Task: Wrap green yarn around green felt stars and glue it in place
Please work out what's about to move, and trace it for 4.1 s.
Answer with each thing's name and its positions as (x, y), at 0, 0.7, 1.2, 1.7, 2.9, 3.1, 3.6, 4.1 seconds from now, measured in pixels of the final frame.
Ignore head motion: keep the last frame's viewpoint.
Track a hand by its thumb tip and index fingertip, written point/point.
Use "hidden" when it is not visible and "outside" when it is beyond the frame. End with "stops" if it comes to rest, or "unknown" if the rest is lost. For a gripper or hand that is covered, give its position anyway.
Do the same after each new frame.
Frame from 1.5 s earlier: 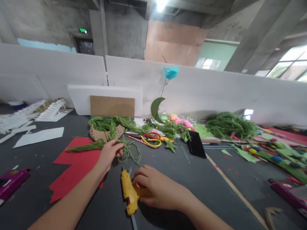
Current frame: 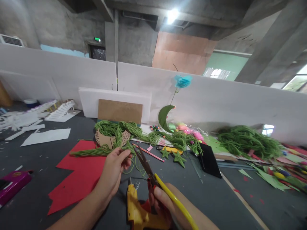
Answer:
scissors with red and yellow handles: (154, 180) (151, 180) (153, 174) (154, 171) (160, 163) (159, 163) (162, 164) (164, 164)
green yarn-wrapped star: (130, 149) (128, 149) (130, 150) (135, 159) (142, 160) (144, 160) (148, 168) (153, 176)
left hand: (132, 149)/(128, 153) (129, 150)/(126, 152) (131, 152)/(129, 154) (139, 163)/(139, 165) (144, 164)/(143, 164) (146, 167)/(144, 168) (149, 172)/(147, 172) (153, 177)/(152, 181)
right hand: (153, 186)/(155, 209) (146, 194)/(152, 194) (149, 186)/(159, 186) (150, 182)/(160, 179) (167, 171)/(168, 169) (165, 169)/(165, 165) (164, 167)/(160, 166) (155, 180)/(155, 181)

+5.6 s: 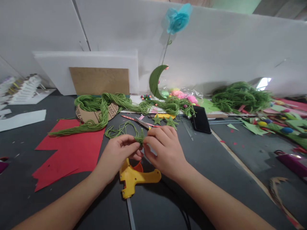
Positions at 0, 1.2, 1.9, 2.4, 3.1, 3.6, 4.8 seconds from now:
yellow hot glue gun: (130, 178) (147, 138) (149, 137) (150, 137) (149, 138) hidden (156, 136)
green yarn-wrapped star: (140, 140) (122, 125) (125, 125) stops
left hand: (143, 144)/(140, 147) (123, 127)/(119, 128) (126, 129)/(121, 129) stops

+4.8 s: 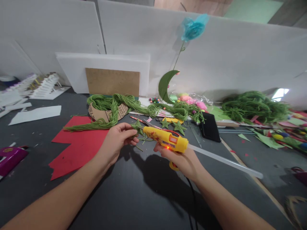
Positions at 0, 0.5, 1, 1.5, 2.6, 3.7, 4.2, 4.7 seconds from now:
yellow hot glue gun: (168, 140) (166, 142) (165, 141) (163, 143) (167, 144) (171, 137) (173, 132) (176, 137)
green yarn-wrapped star: (139, 127) (137, 127) (138, 127) (137, 128) (135, 129) (150, 148) (154, 142) (156, 141)
left hand: (139, 131)/(133, 131) (138, 130)/(133, 130) (137, 130)/(132, 130) (137, 131)/(133, 128) (137, 130)/(134, 130) (151, 139)/(151, 149) (151, 143)/(154, 142) (154, 143)/(152, 149)
right hand: (161, 147)/(157, 149) (159, 149)/(157, 150) (159, 149)/(157, 151) (157, 151)/(157, 153) (160, 151)/(160, 153) (157, 145)/(158, 143) (161, 139)/(161, 139) (164, 141)/(165, 136)

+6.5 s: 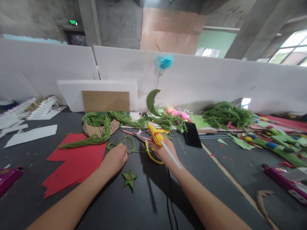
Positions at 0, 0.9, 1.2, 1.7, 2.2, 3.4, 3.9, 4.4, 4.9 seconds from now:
yellow hot glue gun: (156, 136) (143, 153) (142, 155) (146, 152) (146, 152) (146, 152) (147, 156) (146, 143) (142, 165)
left hand: (127, 152)/(127, 156) (116, 130)/(116, 129) (122, 137)/(124, 137) (133, 153)/(130, 156) (128, 182)/(130, 175) (128, 169)/(127, 173) (125, 158)/(121, 161) (121, 155)/(118, 157) (123, 161)/(121, 164)
right hand: (152, 142)/(152, 141) (150, 159)/(145, 156) (152, 161)/(146, 156) (141, 152)/(140, 153) (143, 164)/(141, 166) (131, 166)/(129, 168) (157, 162)/(152, 159) (143, 153)/(142, 153) (140, 172)/(138, 175)

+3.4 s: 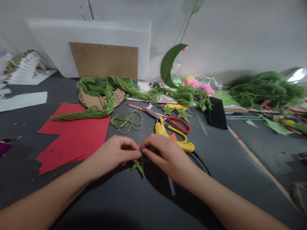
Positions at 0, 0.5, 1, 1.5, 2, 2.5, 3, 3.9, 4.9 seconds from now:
yellow hot glue gun: (164, 133) (162, 137) (170, 122) (163, 150) (163, 152) (167, 150) (169, 132) (166, 128) (166, 128)
green yarn-wrapped star: (139, 165) (139, 165) (139, 165) (139, 165) (139, 165) (139, 165) (139, 165) (139, 165) (138, 154)
left hand: (141, 153)/(139, 157) (135, 139)/(131, 142) (130, 134)/(126, 136) (133, 142)/(130, 144) (134, 145)/(131, 148) (134, 145)/(131, 148) (131, 134)/(128, 137) (133, 138)/(131, 142) (131, 151)/(136, 143)
right hand: (144, 148)/(142, 151) (176, 144)/(169, 140) (164, 135)/(160, 134) (159, 159)/(155, 160) (159, 161)/(158, 165) (163, 158)/(156, 154) (180, 144)/(174, 136) (153, 154)/(156, 158) (149, 151)/(144, 154)

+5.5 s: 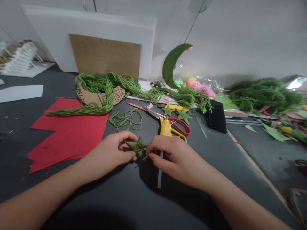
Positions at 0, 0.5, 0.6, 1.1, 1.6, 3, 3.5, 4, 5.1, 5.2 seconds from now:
green yarn-wrapped star: (140, 149) (144, 154) (144, 155) (145, 155) (144, 158) (144, 164) (142, 167) (142, 169) (145, 153) (144, 154)
left hand: (136, 153)/(138, 144) (146, 160)/(146, 160) (146, 162)/(146, 161) (148, 162)/(146, 162) (144, 155)/(143, 163) (140, 161)/(142, 158) (139, 162)/(143, 160) (138, 165)/(141, 162) (142, 149)/(142, 150) (142, 151)/(141, 151)
right hand: (154, 155)/(148, 159) (153, 153)/(153, 159) (153, 153)/(153, 158) (151, 154)/(152, 159) (152, 153)/(154, 154) (147, 154)/(149, 161) (145, 156)/(148, 164) (144, 157)/(147, 164) (152, 148)/(150, 152) (152, 149)/(149, 153)

